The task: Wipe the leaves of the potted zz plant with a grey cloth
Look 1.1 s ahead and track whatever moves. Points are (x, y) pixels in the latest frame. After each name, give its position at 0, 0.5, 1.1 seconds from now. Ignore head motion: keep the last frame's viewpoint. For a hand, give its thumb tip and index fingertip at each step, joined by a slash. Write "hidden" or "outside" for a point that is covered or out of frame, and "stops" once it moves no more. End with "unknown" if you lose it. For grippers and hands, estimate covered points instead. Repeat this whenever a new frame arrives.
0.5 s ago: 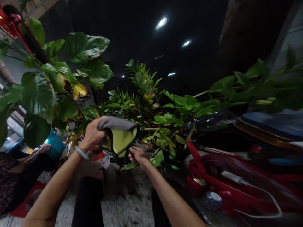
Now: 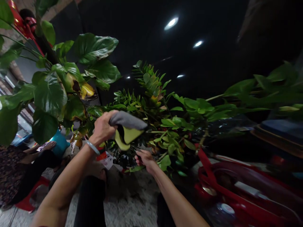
grey cloth with yellow-green underside: (127, 127) (119, 128) (104, 119)
left hand: (116, 128)/(120, 115) (109, 130)/(111, 117) (97, 130)/(96, 120)

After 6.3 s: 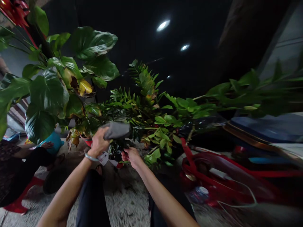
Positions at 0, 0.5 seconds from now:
grey cloth with yellow-green underside: (116, 131) (127, 128)
left hand: (106, 138)/(108, 128) (115, 136)/(118, 125)

